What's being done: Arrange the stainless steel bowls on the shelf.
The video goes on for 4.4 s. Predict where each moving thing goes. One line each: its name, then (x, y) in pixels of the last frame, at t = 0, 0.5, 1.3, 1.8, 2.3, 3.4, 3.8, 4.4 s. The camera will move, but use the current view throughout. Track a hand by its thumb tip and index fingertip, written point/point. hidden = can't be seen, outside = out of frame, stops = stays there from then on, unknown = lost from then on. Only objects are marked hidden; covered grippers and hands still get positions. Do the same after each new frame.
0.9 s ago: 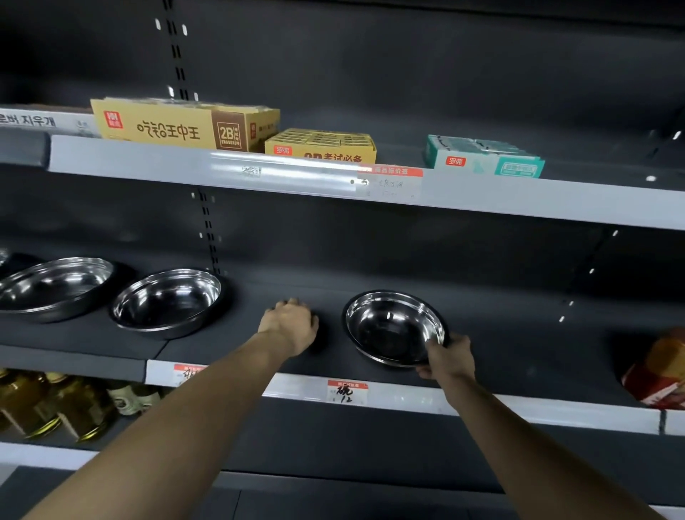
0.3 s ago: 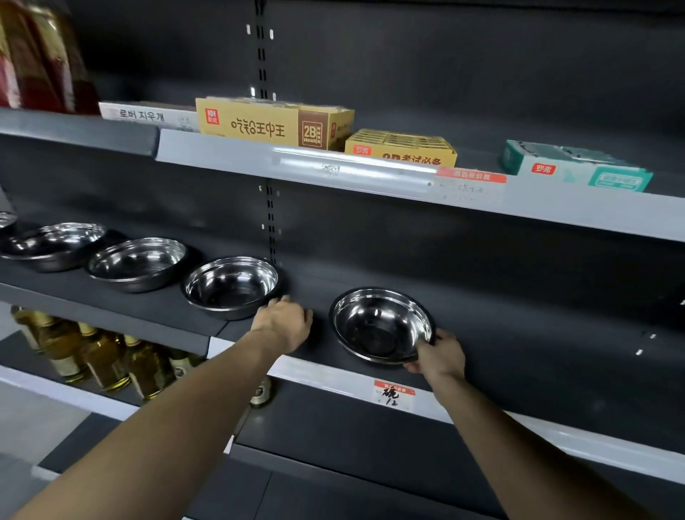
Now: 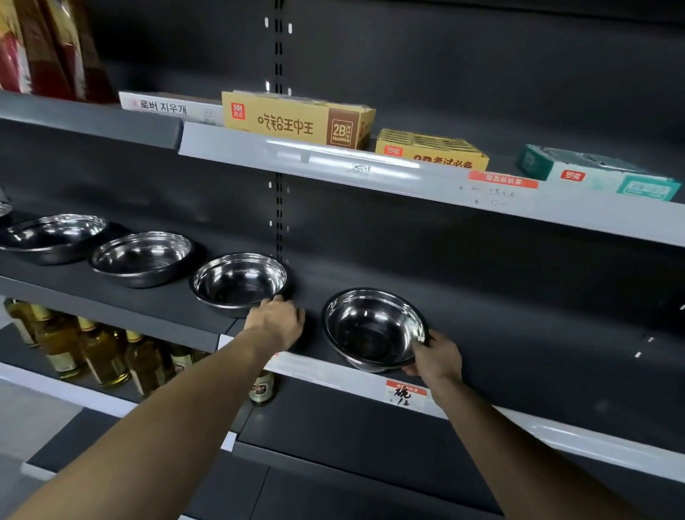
stainless steel bowl: (374, 328) (376, 329) (389, 329) stops
stainless steel bowl: (240, 282) (240, 282) (240, 282) (246, 284) (239, 286) (249, 299) stops
left hand: (299, 306)/(287, 310) (296, 305)/(287, 306) (191, 275)/(187, 269) (207, 256)/(204, 250) (189, 272)/(196, 263) (154, 283)/(160, 272) (101, 264)/(109, 248) (84, 233)/(98, 228)
right hand: (415, 341)/(414, 333) (421, 333)/(434, 334) (265, 290)/(289, 287) (270, 292)/(280, 286) (263, 302)/(275, 301) (257, 281)/(259, 281) (179, 268)/(190, 267) (141, 270)/(155, 267)

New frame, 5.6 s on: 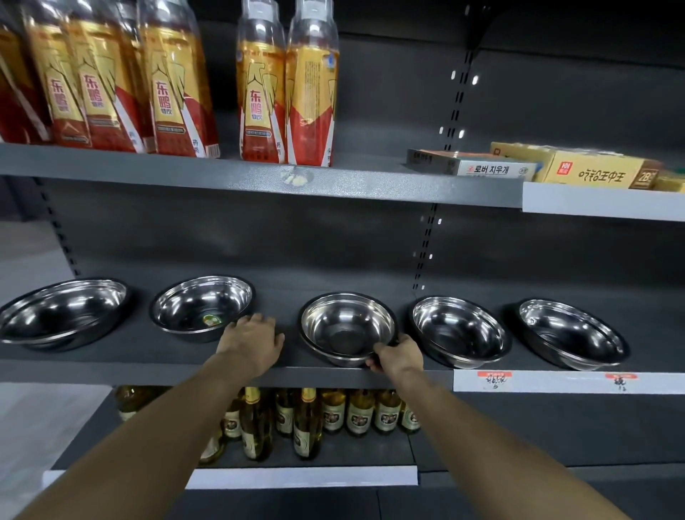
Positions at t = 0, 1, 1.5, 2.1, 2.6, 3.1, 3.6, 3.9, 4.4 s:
stainless steel bowl with green sticker: (202, 307) (202, 307) (205, 306) (203, 322) (217, 323) (213, 323) stops
left hand: (281, 332)/(269, 324) (220, 325)/(213, 311) (113, 314)/(116, 298) (118, 315)/(126, 297) (115, 319)/(120, 302) (116, 320)/(120, 302) (49, 325)/(52, 307) outside outside
right hand: (378, 348)/(383, 341) (300, 312)/(309, 303) (208, 324)/(233, 309) (220, 336)/(229, 330) (226, 343)/(240, 335) (221, 337)/(255, 337) (138, 315)/(131, 316) (52, 331)/(86, 333) (68, 331)/(102, 317)

